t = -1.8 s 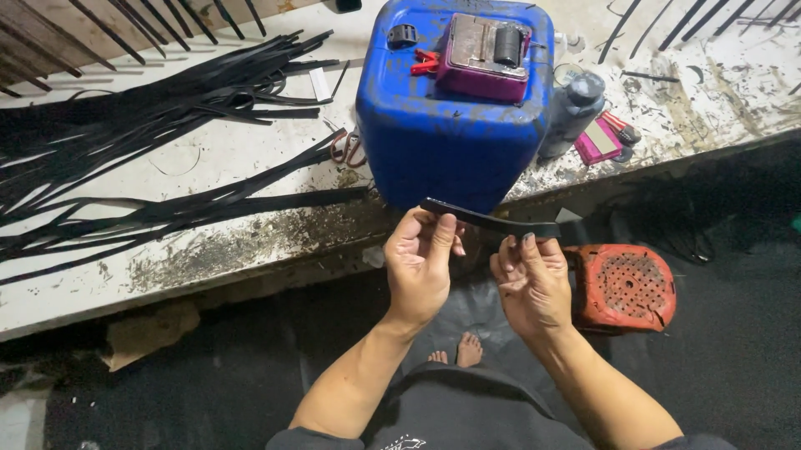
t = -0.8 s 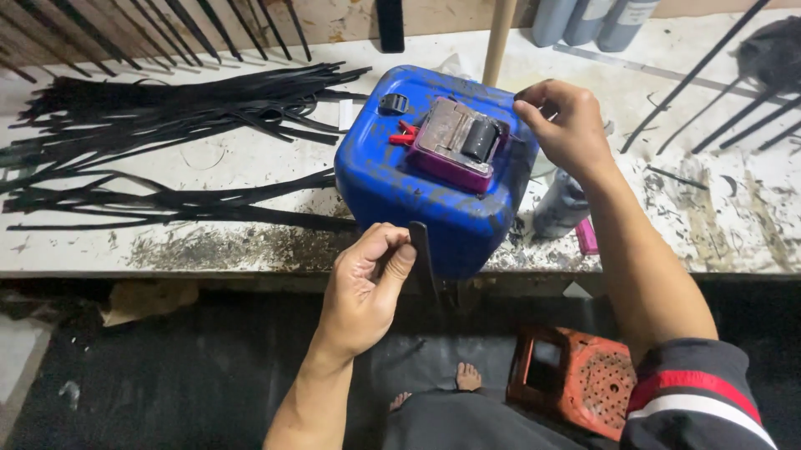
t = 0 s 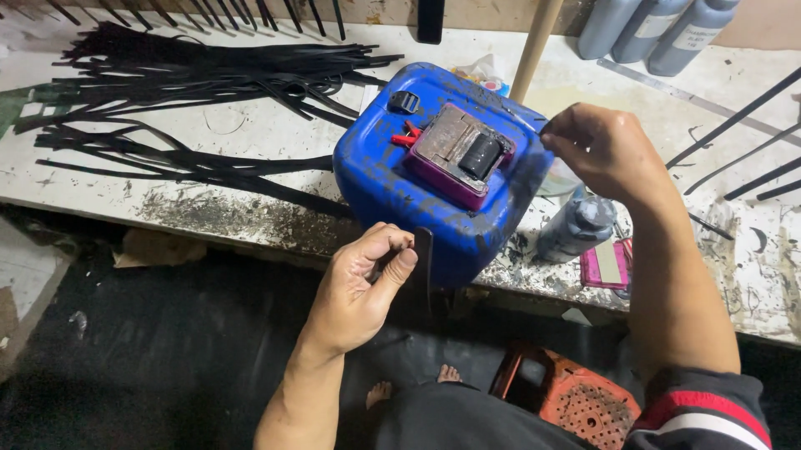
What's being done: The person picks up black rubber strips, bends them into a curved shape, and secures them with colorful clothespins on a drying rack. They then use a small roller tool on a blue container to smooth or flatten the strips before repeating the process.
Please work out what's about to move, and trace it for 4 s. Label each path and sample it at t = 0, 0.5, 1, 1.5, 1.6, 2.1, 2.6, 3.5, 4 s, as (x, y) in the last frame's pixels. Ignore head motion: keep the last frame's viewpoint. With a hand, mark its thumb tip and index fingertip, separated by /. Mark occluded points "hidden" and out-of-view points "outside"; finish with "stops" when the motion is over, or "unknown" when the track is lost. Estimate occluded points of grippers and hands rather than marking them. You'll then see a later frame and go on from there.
thin applicator stick: (526, 120) (525, 151) (527, 154) (485, 248) (481, 247) (465, 243) (464, 235) (517, 96) (508, 118)
left hand: (413, 252)/(418, 256) (425, 253)/(426, 258) (428, 249)/(430, 256) (425, 239)/(430, 245) (423, 240)/(428, 246) (419, 245)/(425, 255) (418, 247)/(425, 254) (408, 250)/(414, 258) (397, 251)/(403, 257)
right hand: (545, 144)/(544, 140) (545, 164)/(545, 164) (552, 167)/(548, 163) (527, 244)/(536, 237) (523, 242)/(535, 233) (513, 243)/(521, 232) (508, 228)/(513, 222) (525, 120)/(532, 117) (511, 131)/(518, 140)

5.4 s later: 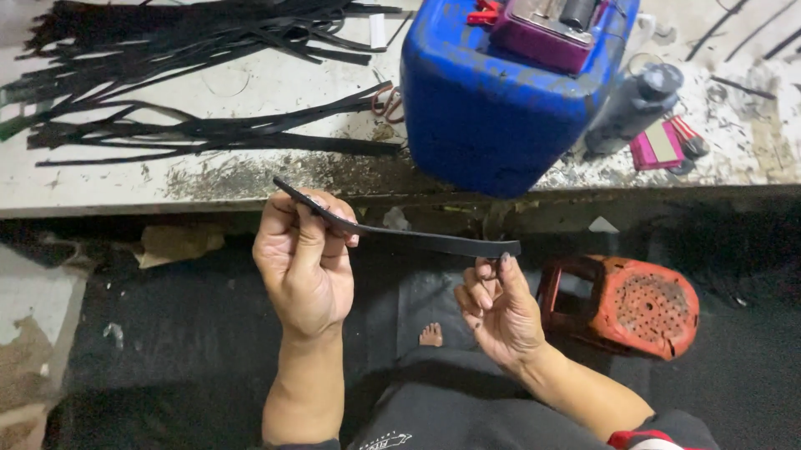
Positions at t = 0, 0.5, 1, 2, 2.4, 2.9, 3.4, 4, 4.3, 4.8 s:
long black strip: (432, 243) (458, 270) (466, 281) (513, 299) (587, 312) (643, 323) (671, 330) (653, 323) (644, 318) (640, 314)
left hand: (310, 211)/(310, 202) (442, 277)/(439, 281) (459, 291)/(458, 290) (545, 311)/(542, 314) (590, 325)/(588, 329) (629, 340)/(626, 333) (653, 341)/(649, 339) (627, 338)/(623, 337) (607, 334)/(605, 334) (604, 328)/(599, 329)
right hand: (506, 257)/(490, 276) (487, 281)/(482, 277) (505, 288)/(505, 284) (599, 300)/(593, 304) (654, 311)/(649, 312) (705, 325)/(701, 326) (727, 332)/(721, 334) (714, 324)/(713, 323) (713, 315)/(712, 315) (673, 318)/(674, 318)

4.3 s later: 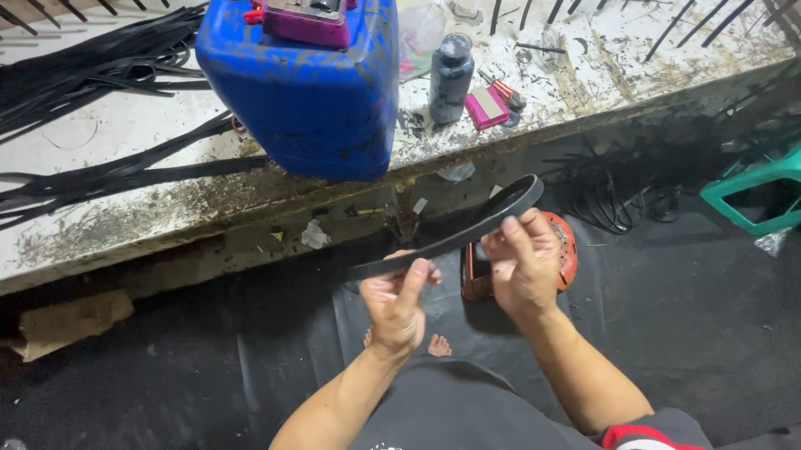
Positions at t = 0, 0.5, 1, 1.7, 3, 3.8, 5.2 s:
long black strip: (457, 240) (456, 239) (472, 229) (459, 197) (268, 198) (405, 108) (486, 60)
left hand: (430, 262)/(428, 263) (432, 260)/(428, 262) (422, 261)/(421, 263) (384, 251)/(390, 260) (248, 207)/(241, 214) (407, 118)/(402, 127) (486, 64)/(482, 69)
right hand: (507, 223)/(507, 224) (481, 235)/(482, 235) (503, 222)/(501, 224) (517, 168)/(528, 187) (288, 219)/(300, 233) (465, 29)/(467, 37) (419, 76)/(417, 76)

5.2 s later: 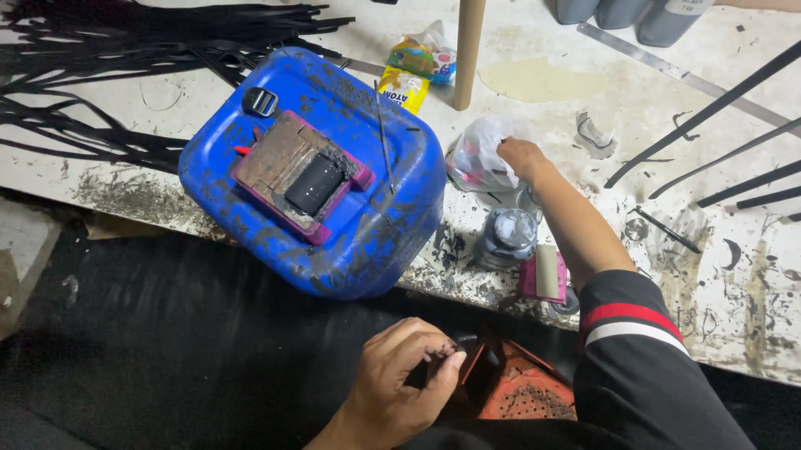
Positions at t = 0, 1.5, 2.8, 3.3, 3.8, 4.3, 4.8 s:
long black strip: (463, 346) (392, 439) outside outside outside outside outside
pink clothespin: hidden (519, 313) outside outside outside outside outside
left hand: (458, 353)/(447, 359) (388, 449)/outside outside outside outside outside outside
right hand: (503, 166)/(503, 163) (535, 297)/(523, 289) outside outside outside outside outside

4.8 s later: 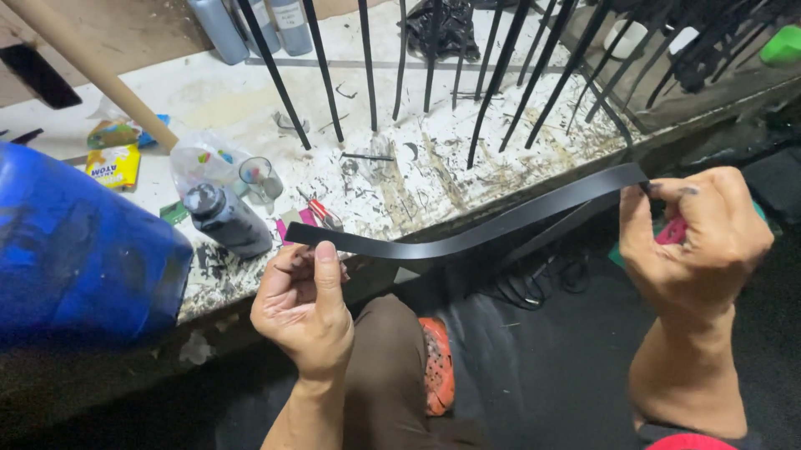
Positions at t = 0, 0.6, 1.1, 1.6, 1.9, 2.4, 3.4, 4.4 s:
pink clothespin: (672, 231) outside hidden outside hidden hidden hidden hidden
right hand: (632, 174)/(656, 190) outside unknown

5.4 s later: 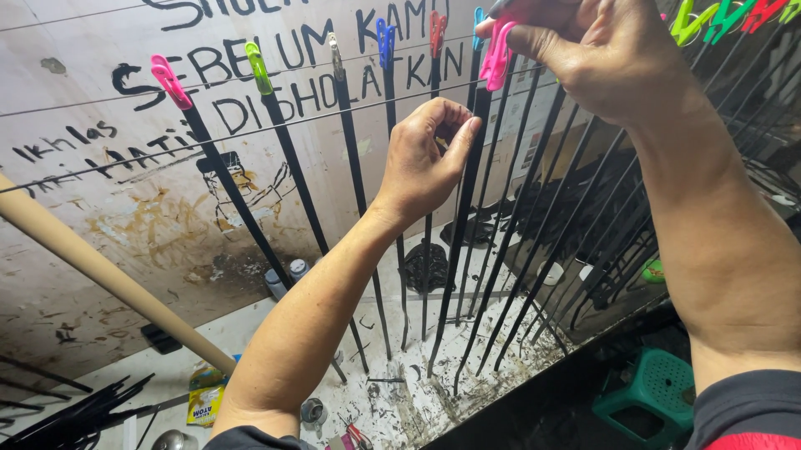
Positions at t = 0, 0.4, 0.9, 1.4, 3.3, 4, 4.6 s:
long black strip: (457, 238) (456, 239) (458, 253) (457, 254) (468, 252) stops
pink clothespin: (497, 55) (490, 66) (489, 70) (491, 73) (499, 101) hidden hidden
left hand: (475, 123)/(471, 132) (476, 123)/(470, 130) (476, 125)/(470, 133) (477, 124)/(471, 131) (468, 203)/(463, 199) (429, 374)/(431, 369) (425, 416)/(425, 414)
right hand: (499, 30)/(493, 12) (491, 45)/(490, 25) (490, 61)/(482, 33) (492, 63)/(483, 35) (540, 131)/(545, 115) (465, 384)/(468, 385) (446, 425)/(450, 435)

